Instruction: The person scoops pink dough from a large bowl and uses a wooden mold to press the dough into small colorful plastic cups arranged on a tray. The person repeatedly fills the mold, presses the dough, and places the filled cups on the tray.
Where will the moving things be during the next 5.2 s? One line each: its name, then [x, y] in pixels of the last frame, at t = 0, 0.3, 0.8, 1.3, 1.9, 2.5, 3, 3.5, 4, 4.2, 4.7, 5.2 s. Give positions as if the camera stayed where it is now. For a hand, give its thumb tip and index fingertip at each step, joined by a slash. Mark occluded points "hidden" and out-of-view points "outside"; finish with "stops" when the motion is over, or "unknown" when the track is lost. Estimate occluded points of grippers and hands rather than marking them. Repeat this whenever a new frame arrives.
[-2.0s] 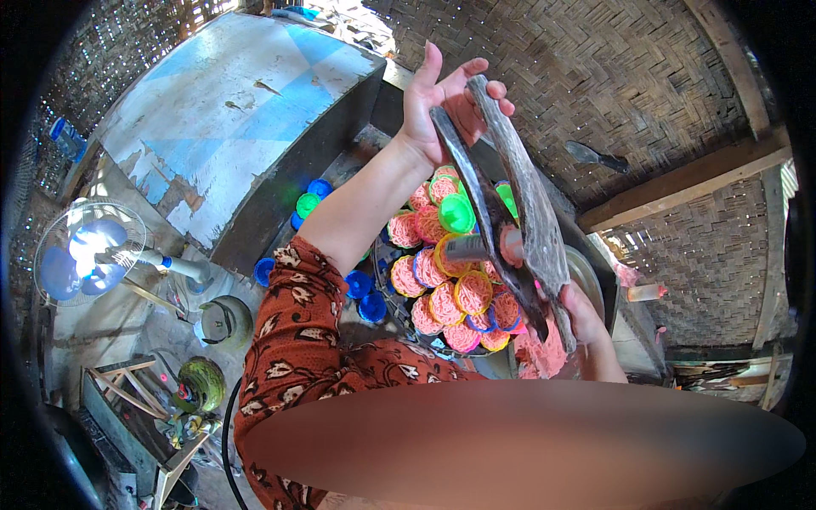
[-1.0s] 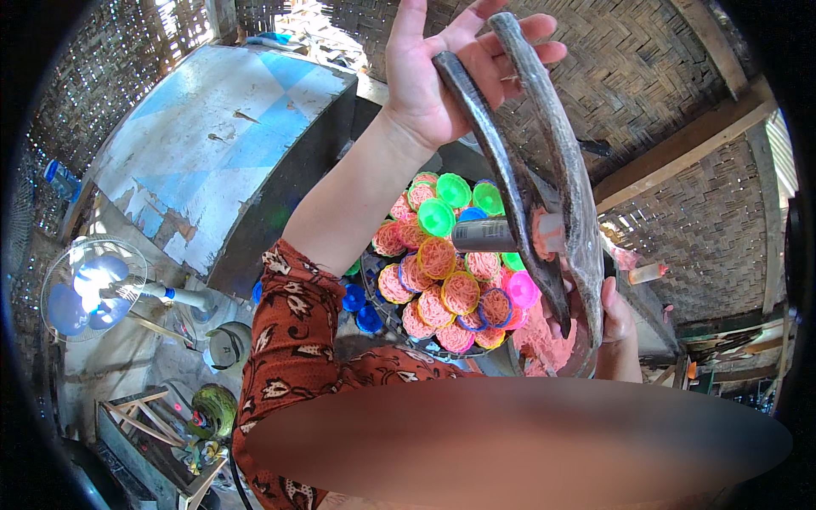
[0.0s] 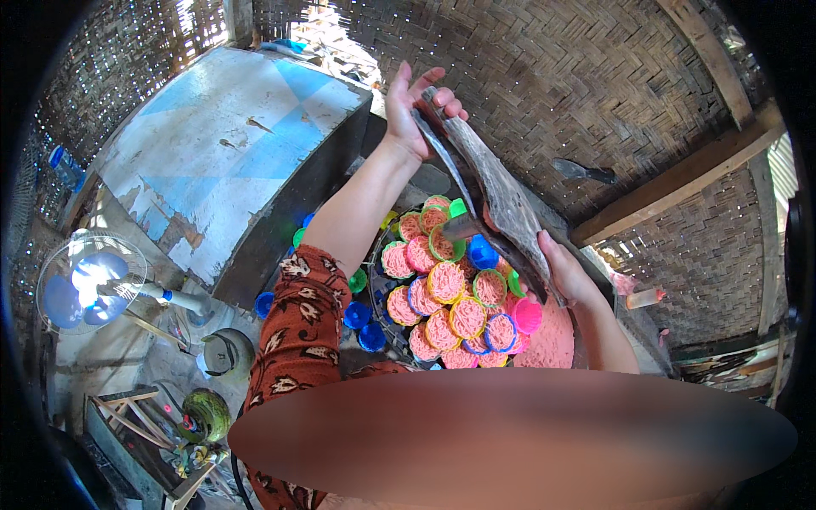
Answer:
dark wooden press handle with metal cylinder: [474, 219] [481, 233] [480, 235] [469, 201] [325, 284] [312, 283] [313, 287] [586, 300] [567, 376] [495, 349] [209, 377] [163, 345]
wooden press handle with white plunger: [506, 208] [507, 223] [507, 224] [500, 203] [311, 254] [293, 254] [299, 259] [611, 301] [635, 449] [656, 414] [401, 302] [274, 254]
left hand: [404, 63]/[445, 70] [409, 78]/[446, 91] [409, 77]/[443, 93] [394, 63]/[457, 73] [358, 243]/[353, 230] [353, 251]/[333, 242] [366, 265]/[344, 253] [553, 302]/[555, 286] [524, 384]/[536, 369] [505, 380]/[517, 350] [219, 380]/[219, 343] [163, 343]/[161, 308]
right hand: [544, 229]/[520, 268] [547, 246]/[529, 282] [542, 253]/[530, 280] [530, 249]/[502, 260] [481, 249]/[468, 234] [483, 254]/[468, 236] [481, 253]/[471, 234] [618, 323]/[681, 258] [636, 444]/[684, 410] [693, 433]/[710, 420] [499, 312]/[507, 295] [446, 290]/[447, 279]

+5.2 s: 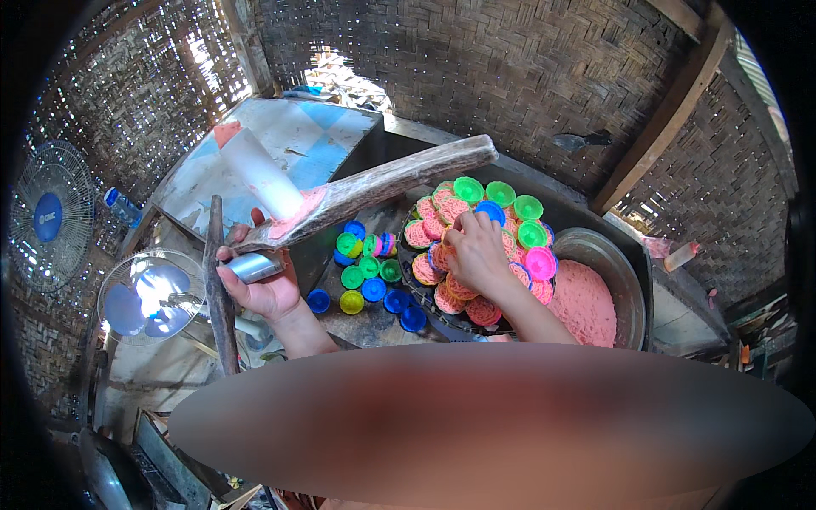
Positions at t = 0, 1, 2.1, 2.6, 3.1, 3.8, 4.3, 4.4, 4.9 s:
dark wooden press handle with metal cylinder: [219, 278] [234, 265] [259, 257] [255, 256] [257, 246] [260, 251] [282, 228] [313, 237] [582, 305]
wooden press handle with white plunger: [303, 213] [326, 213] [331, 206] [297, 208] [285, 206] [280, 211] [354, 244] [424, 277] [551, 345]
wooden-handled dough spatula: hidden hidden [594, 365] [615, 349] [595, 362] [570, 373] [584, 354] [599, 347] [628, 349]
left hand: [220, 276]/[222, 251] [235, 262]/[241, 239] [236, 251]/[253, 228] [231, 266]/[247, 238] [244, 257]/[252, 211] [233, 259]/[256, 216] [270, 233]/[278, 204] [329, 256]/[335, 217] [579, 331]/[589, 302]
right hand: [455, 252]/[454, 243] [476, 242]/[469, 238] [595, 363]/[595, 358] [623, 351]/[623, 351] [604, 368]/[605, 367] [580, 373]/[581, 374] [598, 357]/[593, 358] [614, 354]/[607, 350] [645, 365]/[637, 343]

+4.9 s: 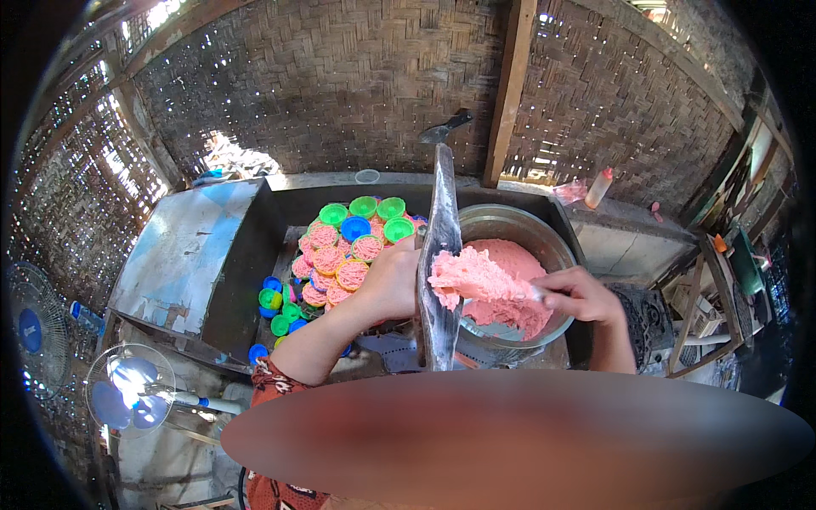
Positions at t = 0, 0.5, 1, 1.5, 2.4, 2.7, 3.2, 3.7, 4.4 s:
dark wooden press handle with metal cylinder: [441, 270] [473, 279] [473, 255] [482, 258] [491, 238] [472, 229] [439, 208] [377, 214] [390, 245]
wooden press handle with white plunger: [425, 319] [441, 336] [455, 314] [454, 310] [491, 291] [485, 295] [466, 287] [459, 288] [429, 237]
wooden-handled dough spatula: [533, 293] [550, 304] [572, 289] [556, 281] [550, 254] [544, 262] [551, 283] [537, 316] [537, 316]
left hand: [449, 296]/[449, 265] [477, 294]/[474, 270] [480, 278]/[475, 253] [488, 278]/[483, 253] [492, 250]/[490, 227] [481, 243]/[483, 229] [457, 234]/[453, 221] [413, 251]/[421, 188] [398, 275]/[399, 239]
right hand: [551, 300]/[536, 283] [524, 315]/[514, 296] [591, 308]/[604, 296] [524, 300]/[532, 288] [548, 266]/[562, 264] [544, 272]/[556, 267] [551, 295]/[558, 291] [536, 284]/[450, 294] [434, 305]/[433, 238]

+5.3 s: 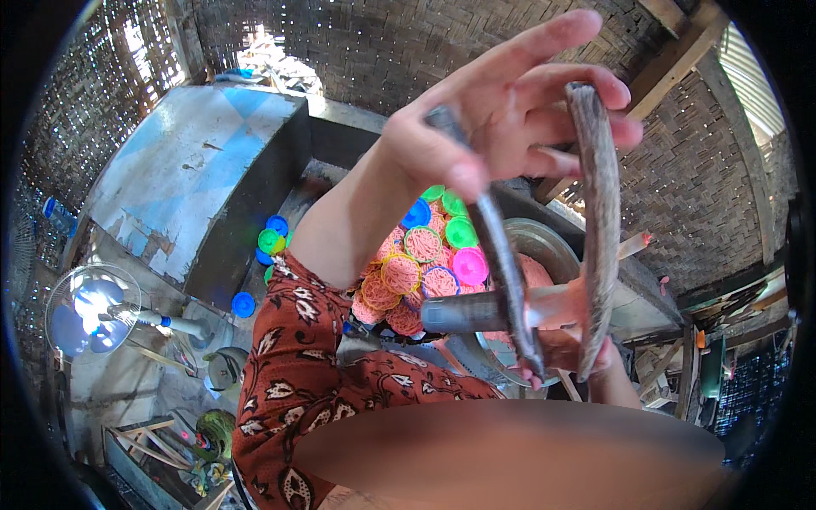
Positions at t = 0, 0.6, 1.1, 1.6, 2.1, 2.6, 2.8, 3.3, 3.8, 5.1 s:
dark wooden press handle with metal cylinder: [507, 303] [505, 255] [489, 243] [488, 245] [490, 257] [511, 223] [497, 220] [475, 209] [478, 217] [544, 196]
wooden press handle with white plunger: [598, 280] [551, 241] [528, 230] [520, 234] [520, 247] [548, 212] [527, 206] [499, 196] [500, 204] [565, 206]
left hand: [474, 114]/[572, 12] [453, 98]/[497, 106] [426, 85]/[467, 93] [424, 88]/[462, 102] [423, 91]/[467, 104] [441, 58]/[492, 63] [428, 81]/[466, 84] [401, 82]/[431, 87] [401, 87]/[431, 95] [551, 207]/[549, 189]
right hand: [613, 336]/[520, 338] [585, 278]/[545, 301] [563, 274]/[536, 289] [552, 286]/[534, 293] [550, 298]/[531, 303] [576, 242]/[545, 266] [560, 231]/[535, 250] [535, 225]/[530, 256] [534, 235]/[535, 267] [552, 270]/[552, 242]

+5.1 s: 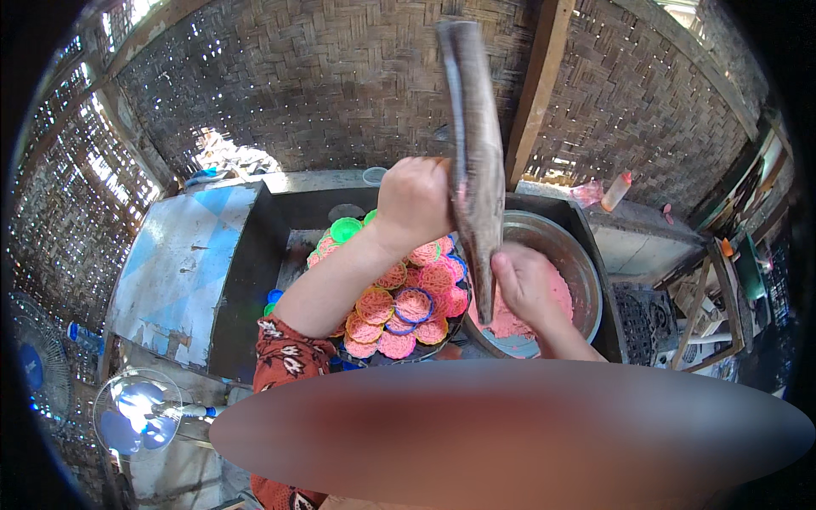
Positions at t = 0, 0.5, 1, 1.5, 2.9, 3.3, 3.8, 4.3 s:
dark wooden press handle with metal cylinder: [459, 191] [536, 290] [406, 289] [172, 350] [171, 334] [175, 321] [168, 326] [144, 327]
wooden press handle with white plunger: [483, 191] [587, 336] [626, 303] [215, 297] [146, 317] [153, 306] [152, 312] [224, 343]
wooden-handled dough spatula: hidden hidden hidden [563, 335] [548, 362] [563, 342] [528, 356] [571, 336]
left hand: [469, 198]/[457, 183] [496, 310]/[497, 295] [445, 322]/[453, 294] [160, 349]/[160, 324] [163, 338]/[172, 299] [166, 325]/[173, 289] [161, 335]/[164, 296] [154, 339]/[135, 316]
right hand: [493, 255]/[494, 228] [546, 336]/[570, 296] [676, 330]/[694, 315] [554, 329]/[559, 314] [552, 362]/[543, 362] [563, 343]/[562, 346] [540, 351]/[538, 353] [571, 339]/[578, 332]

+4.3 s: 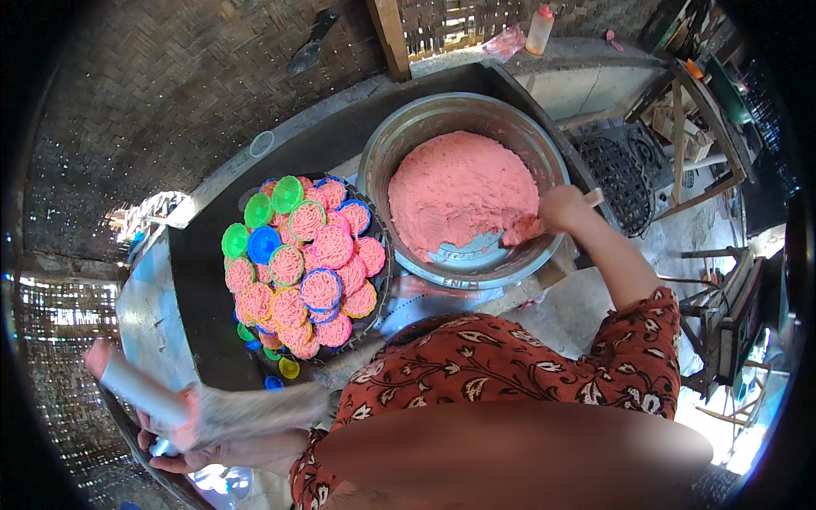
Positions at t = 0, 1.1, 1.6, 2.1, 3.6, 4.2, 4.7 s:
dark wooden press handle with metal cylinder: [150, 449] [407, 216] [398, 198] [385, 217] [405, 172] [401, 148] [359, 156]
wooden press handle with white plunger: [204, 414] [406, 282] [392, 260] [382, 281] [413, 255] [422, 221] [408, 249]
wooden-handled dough spatula: [546, 219] [528, 261] [577, 218] [516, 232] [556, 132] [494, 182] [496, 152]
left hand: [160, 454]/[142, 444] [428, 236]/[408, 195] [417, 221]/[402, 190] [410, 229]/[395, 195] [413, 187]/[401, 162] [406, 161]/[397, 140] [396, 176]/[390, 139]
right hand: [545, 228]/[551, 215] [487, 283]/[472, 278] [595, 231]/[599, 223] [550, 244]/[550, 232] [553, 168]/[563, 147] [493, 191]/[507, 177] [505, 170]/[516, 153]

